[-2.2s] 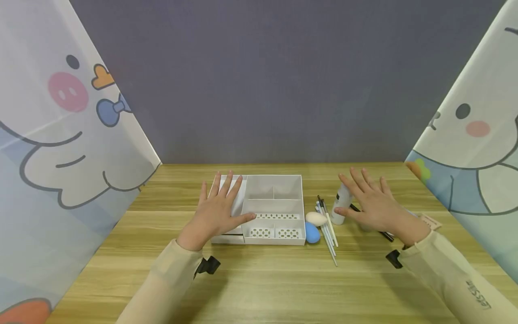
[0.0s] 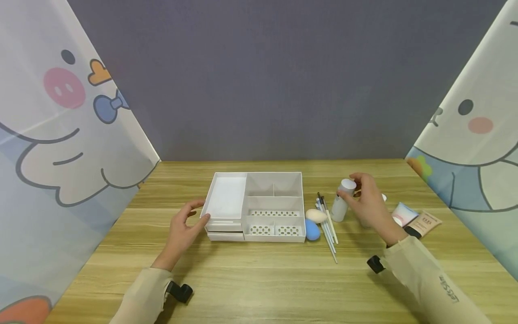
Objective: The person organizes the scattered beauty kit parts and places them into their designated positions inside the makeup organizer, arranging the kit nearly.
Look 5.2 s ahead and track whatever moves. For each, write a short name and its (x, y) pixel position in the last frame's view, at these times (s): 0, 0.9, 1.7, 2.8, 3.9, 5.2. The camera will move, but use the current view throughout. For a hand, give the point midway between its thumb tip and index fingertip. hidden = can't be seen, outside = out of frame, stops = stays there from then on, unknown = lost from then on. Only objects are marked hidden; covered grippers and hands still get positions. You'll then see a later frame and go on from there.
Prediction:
tall white bottle with black label: (342, 201) (343, 200) (340, 189) (321, 173) (289, 167) (263, 172)
right hand: (349, 186) (349, 186) (348, 173) (329, 151) (295, 144) (265, 155)

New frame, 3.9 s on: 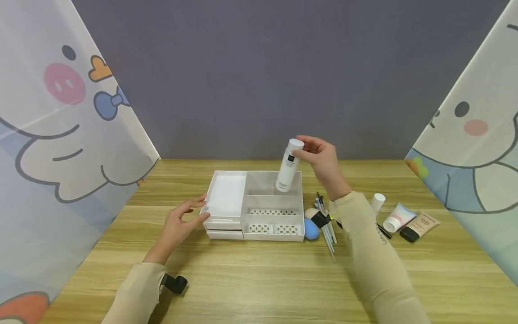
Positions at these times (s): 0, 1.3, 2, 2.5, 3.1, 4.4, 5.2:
tall white bottle with black label: (289, 166) (263, 171) (255, 178) (254, 181) stops
right hand: (295, 144) (265, 154) (255, 165) (252, 172) (251, 174) (268, 166) (292, 168)

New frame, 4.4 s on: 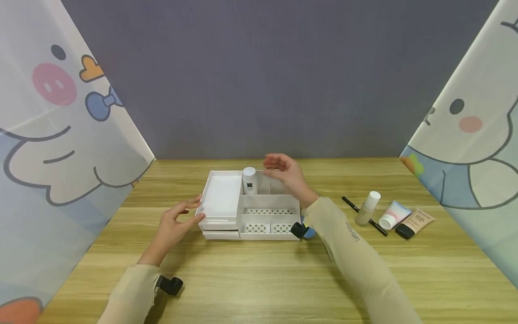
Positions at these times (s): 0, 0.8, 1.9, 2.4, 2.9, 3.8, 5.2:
small beige foundation bottle with white cap: (367, 209) (367, 209) (367, 209) (367, 209) (367, 209) (366, 209) (353, 195)
right hand: (264, 165) (288, 167) (344, 166) (369, 172) (381, 187) (378, 201) (363, 183)

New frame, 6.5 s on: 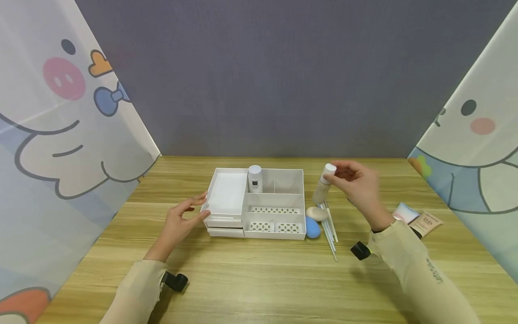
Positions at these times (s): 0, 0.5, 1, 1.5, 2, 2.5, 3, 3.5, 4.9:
small beige foundation bottle with white cap: (324, 184) (307, 181) (294, 179) (286, 177) (280, 173) (274, 175) (271, 179) (269, 182) (267, 183)
right hand: (331, 170) (313, 166) (299, 165) (288, 162) (282, 160) (276, 161) (271, 169) (269, 174) (266, 179)

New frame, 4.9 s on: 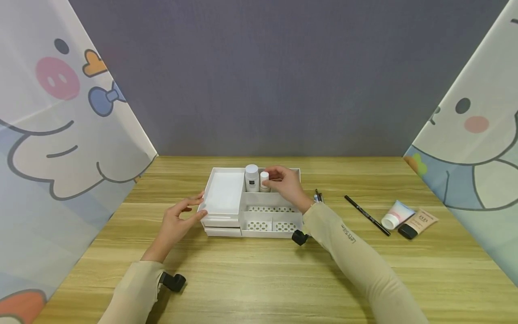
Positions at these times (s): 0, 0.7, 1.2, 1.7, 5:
right hand: (263, 178) (275, 169) (296, 165) (322, 168) unknown

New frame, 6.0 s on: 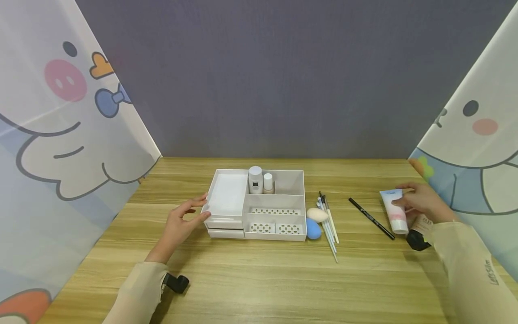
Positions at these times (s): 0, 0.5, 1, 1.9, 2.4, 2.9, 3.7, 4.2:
blue and pink tube with white cap: hidden (383, 203) (374, 197) (357, 188) (348, 183) (338, 179) (318, 174) (304, 173)

